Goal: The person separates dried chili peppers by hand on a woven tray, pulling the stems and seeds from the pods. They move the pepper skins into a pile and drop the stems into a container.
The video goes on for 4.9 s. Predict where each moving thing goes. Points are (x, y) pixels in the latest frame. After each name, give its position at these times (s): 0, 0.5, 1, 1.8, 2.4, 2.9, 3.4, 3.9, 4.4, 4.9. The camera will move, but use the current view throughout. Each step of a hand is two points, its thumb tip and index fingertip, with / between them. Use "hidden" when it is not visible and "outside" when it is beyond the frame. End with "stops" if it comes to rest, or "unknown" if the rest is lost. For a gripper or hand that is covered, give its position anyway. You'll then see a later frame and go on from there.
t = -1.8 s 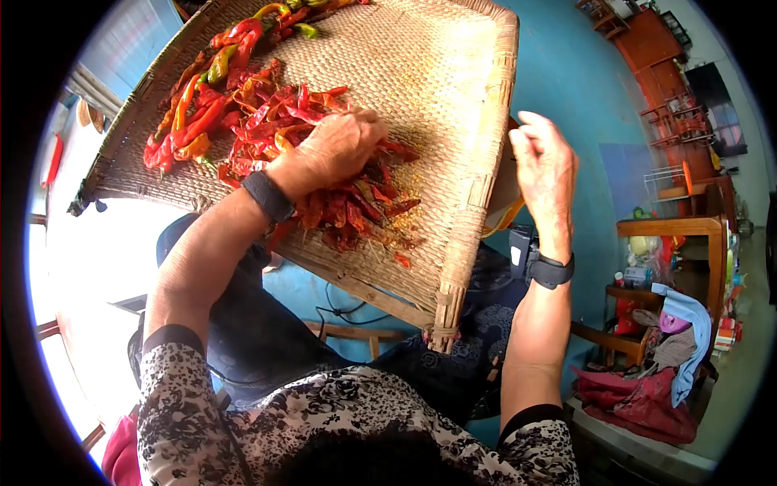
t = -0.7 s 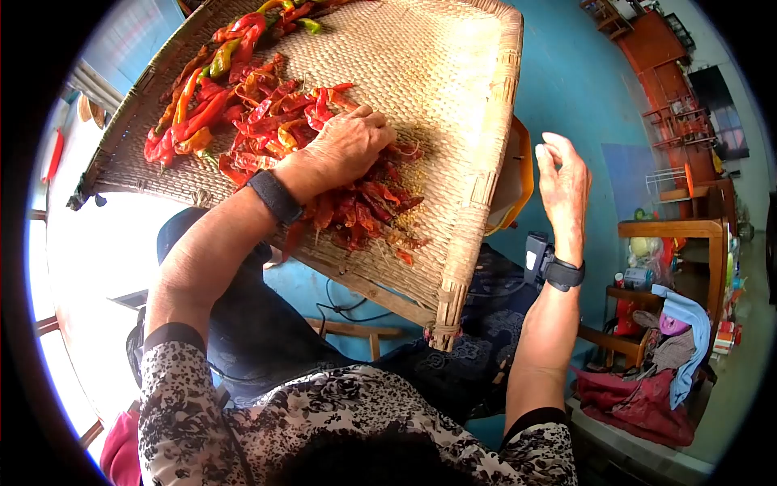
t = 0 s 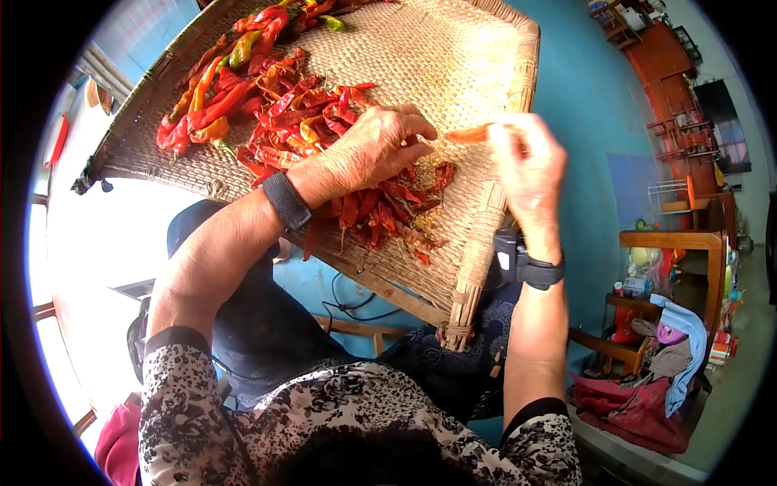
small red dried chili: hidden hidden hidden hidden hidden hidden (443, 179) (528, 190) hidden hidden
left hand: (427, 151)/(431, 136) (420, 188)/(440, 180) (423, 157)/(428, 152) (394, 158)/(401, 154) (541, 153)/(551, 134) (391, 174)/(398, 162) (427, 168)/(427, 162) (507, 156)/(527, 153) (377, 147)/(389, 138) (407, 128)/(410, 126)
right hand: (498, 121)/(497, 118) (545, 144)/(557, 133) (456, 159)/(463, 171) (618, 187)/(613, 171) (531, 360)/(533, 356) (517, 376)/(522, 369) (508, 383)/(514, 377) (506, 383)/(514, 373) (549, 332)/(552, 317) (419, 155)/(423, 136)

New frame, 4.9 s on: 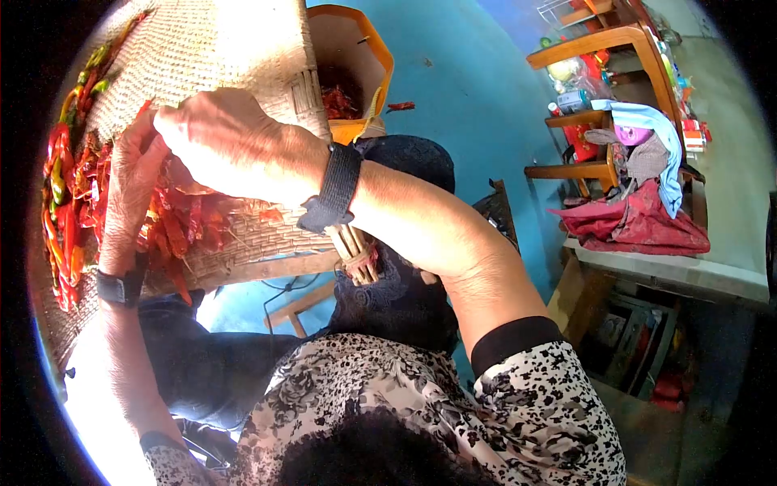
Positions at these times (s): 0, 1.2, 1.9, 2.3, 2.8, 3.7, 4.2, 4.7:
left hand: (168, 121)/(177, 113) (188, 128)/(190, 118) (114, 125)/(123, 101) (159, 147)/(161, 126) (193, 178)/(189, 172) (172, 169)/(171, 162) (162, 154)/(159, 151) (172, 117)/(167, 106)
right hand: (183, 137)/(175, 119) outside (157, 187)/(172, 167) outside (208, 82)/(206, 88) (218, 95)/(190, 104) (340, 0)/outside (208, 87)/(216, 92)

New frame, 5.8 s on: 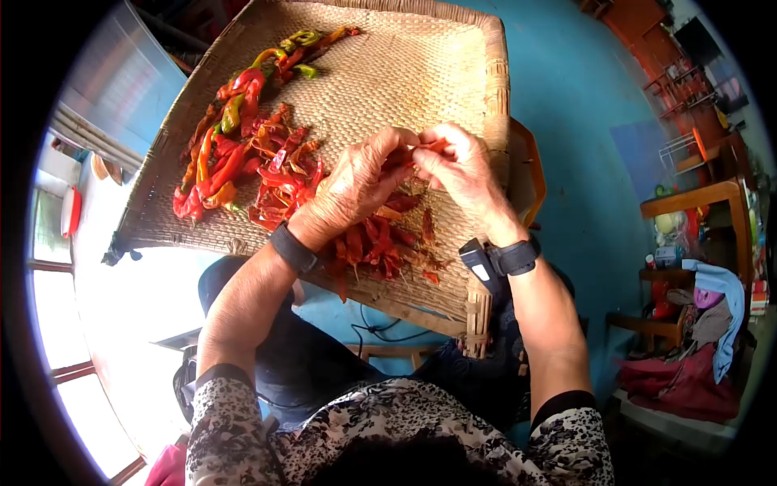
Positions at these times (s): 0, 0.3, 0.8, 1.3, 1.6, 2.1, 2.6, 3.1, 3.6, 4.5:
red and orange dried chili pods: (420, 149) (547, 115) hidden hidden hidden hidden hidden hidden hidden hidden
wrinkled dark red dried chilies: hidden hidden (413, 170) (409, 170) (416, 166) (422, 167) (551, 130) hidden hidden hidden
left hand: (412, 168)/(415, 144) (398, 197)/(401, 167) (408, 185)/(411, 171) (415, 167)/(411, 172) (420, 164)/(420, 169) (419, 168)/(421, 165) (386, 195)/(383, 166) (386, 212)/(396, 191) (396, 186)/(397, 165) (394, 153)/(412, 144)
right hand: (415, 151)/(417, 139) (559, 113)/(565, 108) (447, 168)/(449, 135) (428, 175)/(438, 172) (508, 128)/(504, 132) (431, 176)/(446, 172) (546, 126)/(547, 130) (420, 199)/(426, 186) (451, 150)/(466, 161) (403, 183)/(406, 171)

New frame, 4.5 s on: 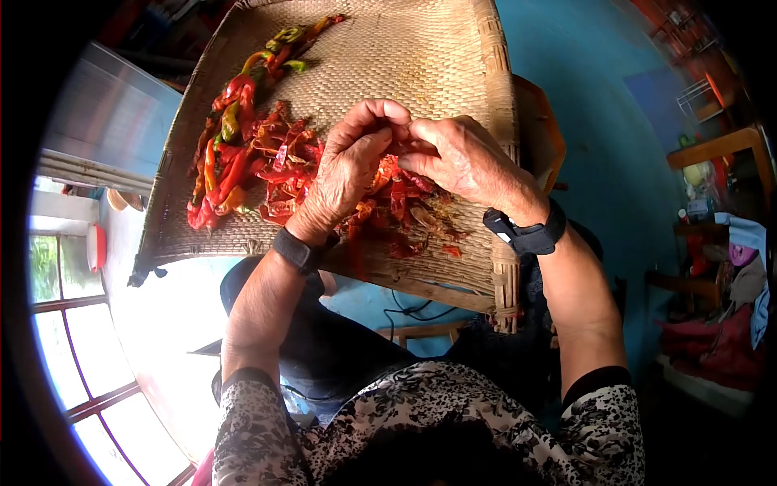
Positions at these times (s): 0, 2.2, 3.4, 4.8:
left hand: (387, 127)/(404, 114) (369, 131)/(372, 118) (401, 156)/(397, 134) (385, 152)/(384, 142)
right hand: (402, 156)/(405, 144) (428, 187)/(409, 169) (449, 104)/(448, 96) (426, 140)/(425, 121)

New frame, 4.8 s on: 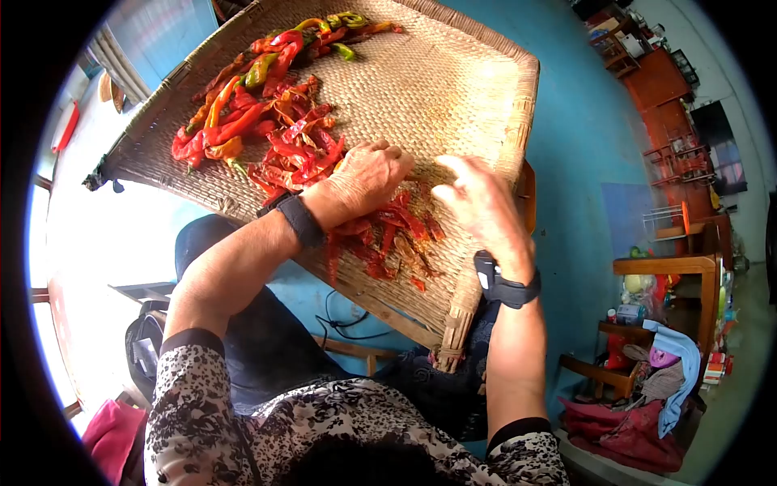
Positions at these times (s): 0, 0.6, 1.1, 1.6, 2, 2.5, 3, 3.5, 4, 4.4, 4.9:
thin twisted orange dried chili: hidden hidden hidden (431, 170) (542, 146) hidden hidden hidden hidden hidden hidden
short orange-red dried chili: hidden hidden hidden hidden hidden (424, 146) (456, 178) hidden hidden hidden hidden
pointed red dried chili: hidden hidden hidden hidden hidden hidden hidden (404, 136) (416, 150) (434, 160) hidden
left hand: (395, 173)/(398, 164) (332, 111)/(330, 83) (362, 134)/(355, 121) (402, 169)/(409, 152) (300, 120)/(303, 111) (406, 161)/(411, 154) (432, 183)/(435, 167) (402, 174)/(397, 156) (409, 172)/(408, 158) (418, 176)/(424, 166) (372, 153)/(379, 137)
right hand: (445, 182)/(451, 165) (544, 163)/(548, 167) (515, 169)/(520, 157) (438, 177)/(435, 157) (554, 161)/(551, 158) (467, 183)/(474, 147) (471, 177)/(474, 167) (508, 175)/(514, 159) (457, 167)/(459, 148) (457, 174)/(458, 149) (508, 169)/(508, 162)

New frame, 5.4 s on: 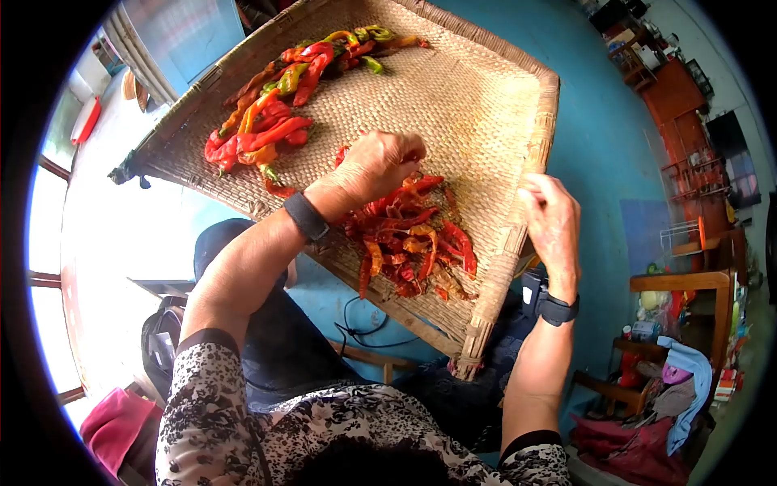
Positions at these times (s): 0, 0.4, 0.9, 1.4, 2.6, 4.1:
broad bright red dried chili: (412, 156) (448, 178) (560, 212) hidden hidden hidden
left hand: (413, 164)/(414, 154) (449, 160)/(450, 157) (416, 184)/(418, 174) (449, 190)/(448, 175) (437, 165)/(442, 149) (426, 167)/(432, 154)
right hand: (524, 189)/(530, 171) (448, 187)/(454, 187) (567, 197)/(573, 197) (454, 184)/(464, 181) (502, 175)/(508, 181) (437, 206)/(445, 190)

